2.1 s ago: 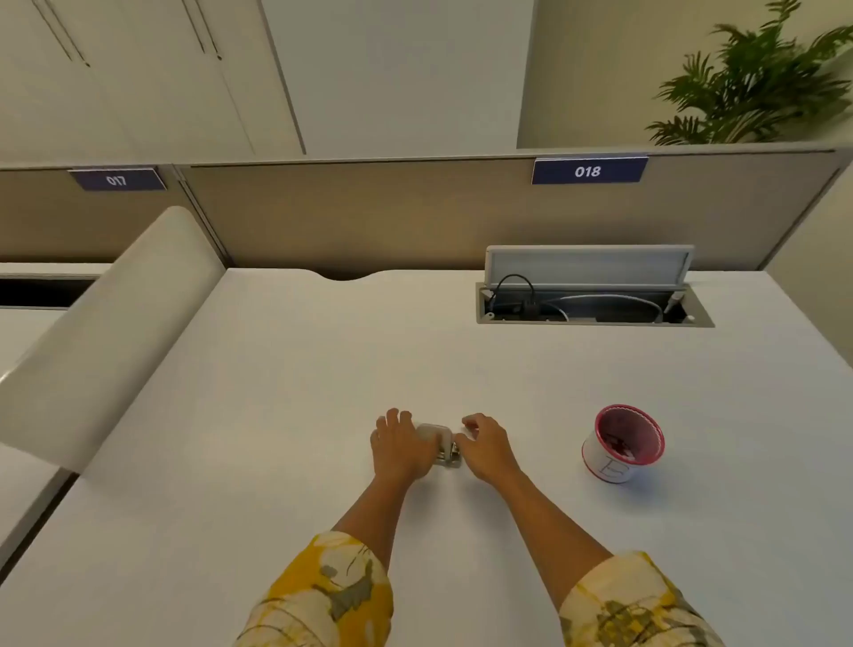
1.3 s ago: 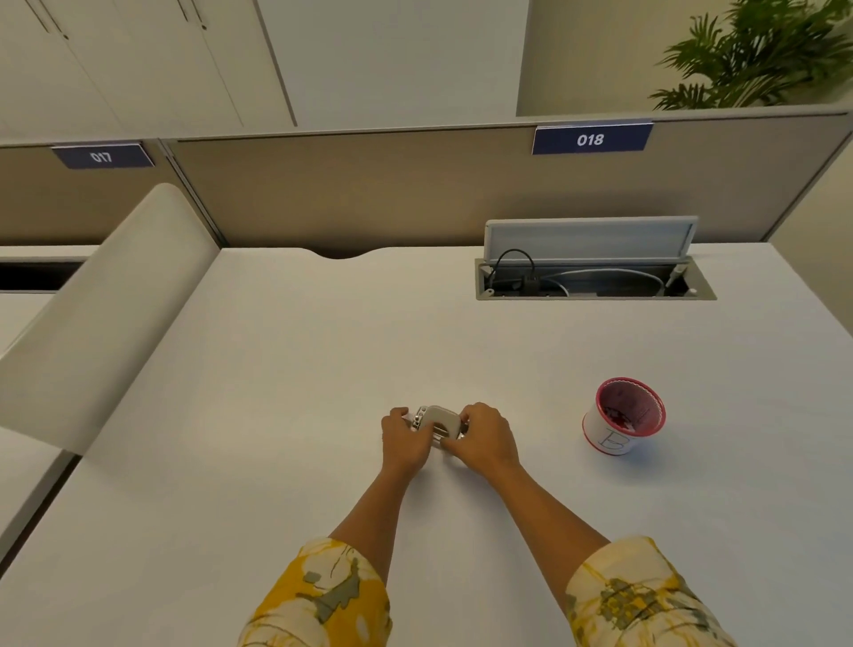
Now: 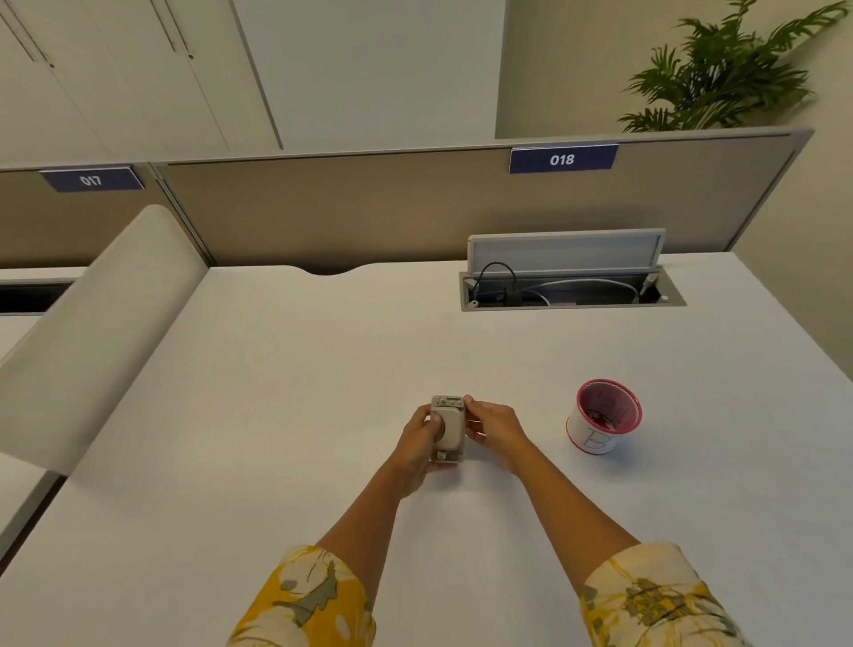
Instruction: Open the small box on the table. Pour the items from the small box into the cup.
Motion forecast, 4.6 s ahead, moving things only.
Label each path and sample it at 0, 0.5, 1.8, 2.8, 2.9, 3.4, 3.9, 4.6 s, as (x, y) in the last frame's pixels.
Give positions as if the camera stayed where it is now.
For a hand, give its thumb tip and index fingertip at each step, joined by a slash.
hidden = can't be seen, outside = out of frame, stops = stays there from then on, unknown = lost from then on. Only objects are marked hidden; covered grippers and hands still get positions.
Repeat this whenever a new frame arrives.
small grey hole punch (box top): (448, 428) (455, 430) (468, 432) (471, 391) (471, 390) (481, 375) (508, 385) (501, 436)
pile of white paper bits: hidden hidden hidden hidden hidden (460, 395) (454, 396) (453, 411)
left hand: (437, 419)/(449, 409) (443, 418)/(456, 410) (444, 403)/(471, 406) (450, 400)/(476, 393) (451, 397)/(475, 391) (446, 394)/(466, 391) (437, 396)/(452, 396) (434, 404)/(453, 404)
right hand: (466, 400)/(456, 406) (473, 396)/(464, 408) (473, 388)/(473, 375) (485, 354)/(479, 358) (485, 354)/(477, 362) (500, 356)/(477, 359) (517, 378)/(494, 369) (496, 422)/(504, 439)

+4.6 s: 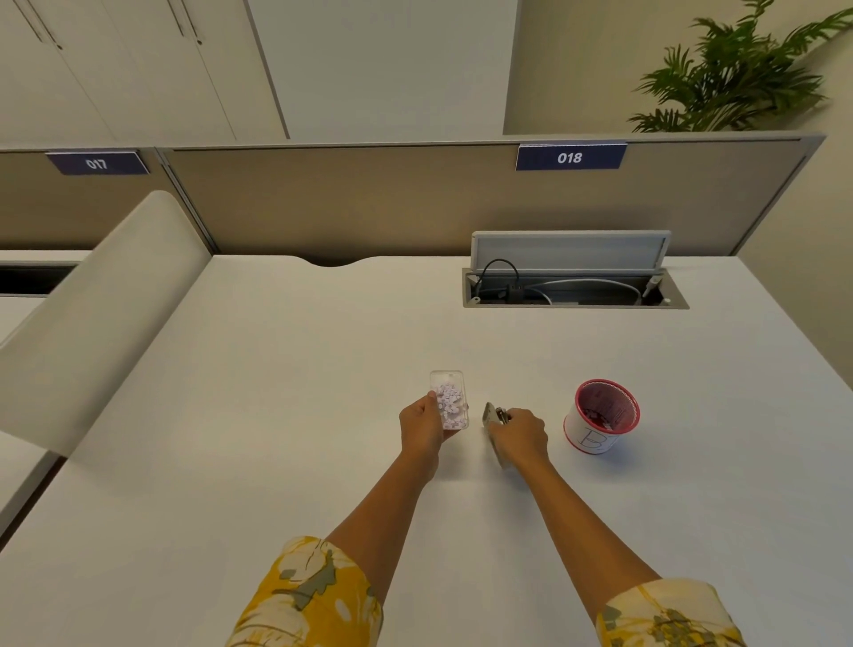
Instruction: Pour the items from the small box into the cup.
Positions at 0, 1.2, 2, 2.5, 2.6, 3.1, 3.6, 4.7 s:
small grey hole punch (box top): (497, 431) (539, 437) stops
clear plastic box tray: (449, 400) (514, 412) (639, 402) (616, 398) (613, 401) (608, 413) (606, 405) (608, 395)
pile of white paper bits: (450, 406) (511, 417) (629, 407) (609, 405) (606, 408) hidden hidden hidden
left hand: (432, 399)/(450, 399) (502, 395)/(518, 413) (571, 394)/(579, 382) (570, 431)/(587, 408) (572, 433)/(590, 407) (572, 433)/(591, 402) (572, 435)/(591, 402) (542, 367)/(550, 363)
right hand: (493, 418)/(500, 435) (545, 385)/(540, 396) (690, 391)/(684, 396) (649, 395)/(648, 388) (641, 398)/(643, 389) (632, 426)/(634, 410) (630, 419)/(637, 404) (648, 386)/(643, 379)

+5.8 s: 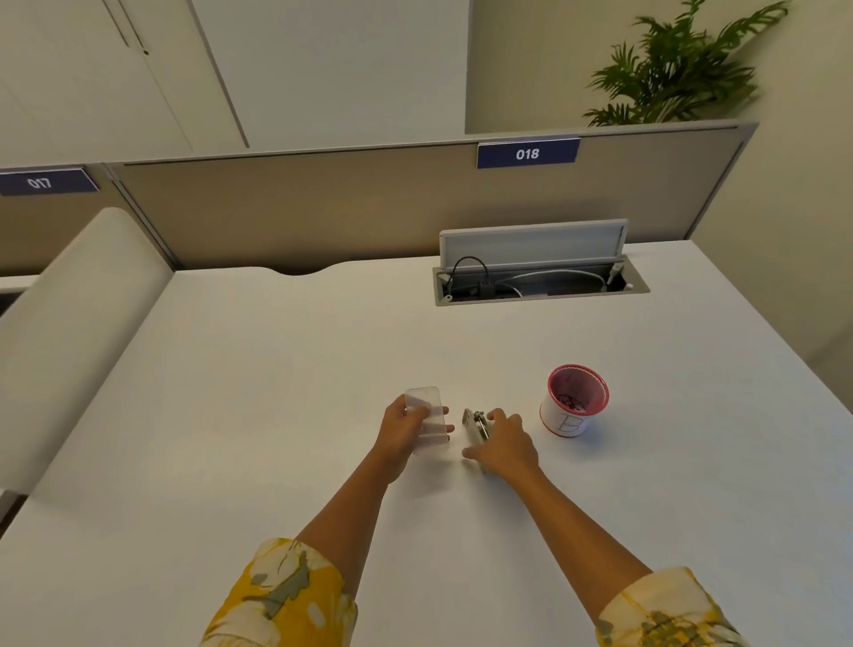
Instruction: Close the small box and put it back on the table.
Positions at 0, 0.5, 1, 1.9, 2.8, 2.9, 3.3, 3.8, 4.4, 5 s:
small grey hole punch (box top): (477, 430) (473, 422) (446, 413) (439, 409) (443, 414) stops
clear plastic box tray: (425, 415) (423, 434) (431, 419) (426, 414) hidden hidden hidden hidden hidden hidden
left hand: (427, 413)/(433, 404) (421, 416)/(429, 402) (412, 398)/(449, 397) (412, 395)/(451, 391) (424, 393)/(446, 390) (424, 394)/(446, 391) (421, 394)/(446, 390) (426, 394)/(450, 393) (417, 398)/(455, 394) (417, 394)/(453, 387)
right hand: (466, 450)/(489, 422) (472, 422)/(483, 407) (428, 419)/(448, 395) (418, 425)/(448, 390) (444, 410)/(447, 387) (444, 411)/(447, 388) (443, 413)/(449, 387) (450, 411)/(453, 386) stops

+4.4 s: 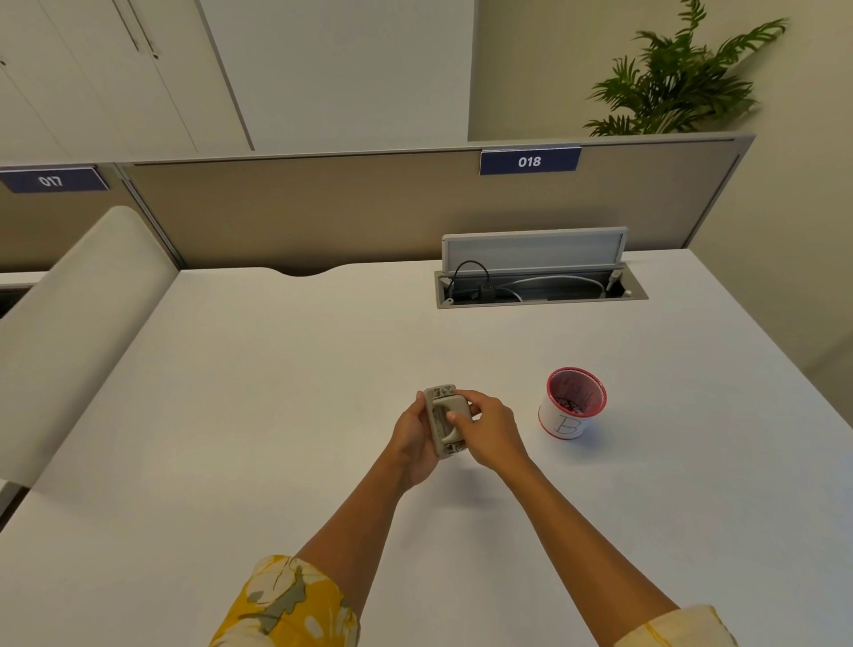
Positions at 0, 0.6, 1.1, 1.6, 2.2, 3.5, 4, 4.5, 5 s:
small grey hole punch (box top): (446, 420) (448, 417) (455, 415) (465, 426) (466, 432) (458, 418) (447, 401) (453, 396) (454, 413)
left hand: (418, 396)/(455, 393) (419, 392)/(454, 386) (433, 393)/(459, 389) (445, 399)/(469, 403) (449, 402)/(470, 409) (442, 391)/(453, 391) (418, 387)/(430, 386) (428, 390)/(443, 387) (443, 416)/(457, 412)
right hand: (451, 410)/(455, 390) (451, 407)/(457, 387) (455, 408)/(462, 385) (476, 389)/(470, 388) (473, 403)/(473, 395) (482, 414)/(479, 410) (477, 407)/(472, 400) (476, 405)/(477, 392) (476, 399)/(471, 388)

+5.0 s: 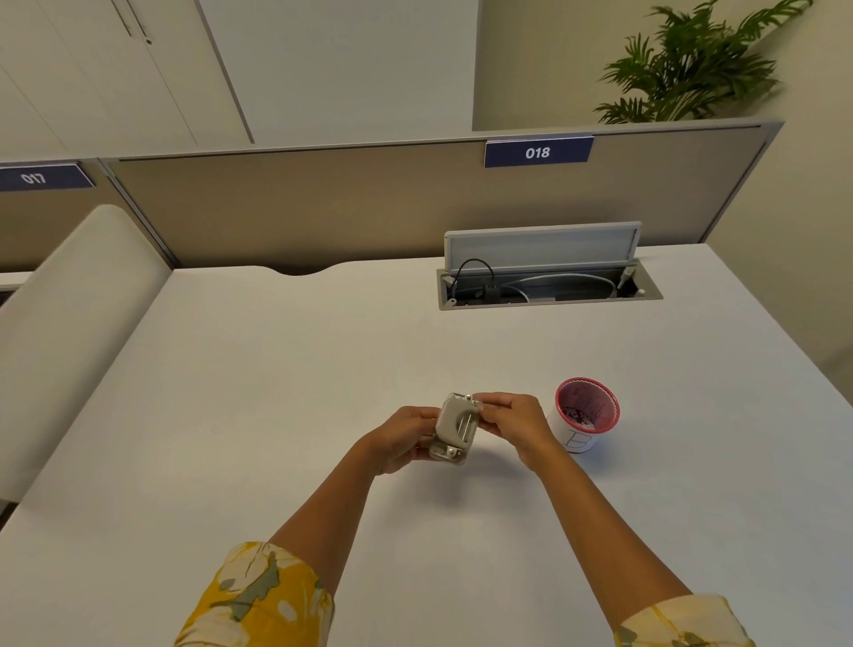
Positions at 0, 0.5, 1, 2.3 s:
small grey hole punch (box top): (456, 427) (460, 419) (447, 393) (403, 313)
left hand: (444, 431)/(459, 425) (452, 429)/(463, 414) (445, 398)/(447, 389) (398, 315)/(384, 305)
right hand: (479, 412)/(474, 400) (476, 423)/(472, 409) (465, 392)/(460, 386) (421, 314)/(416, 301)

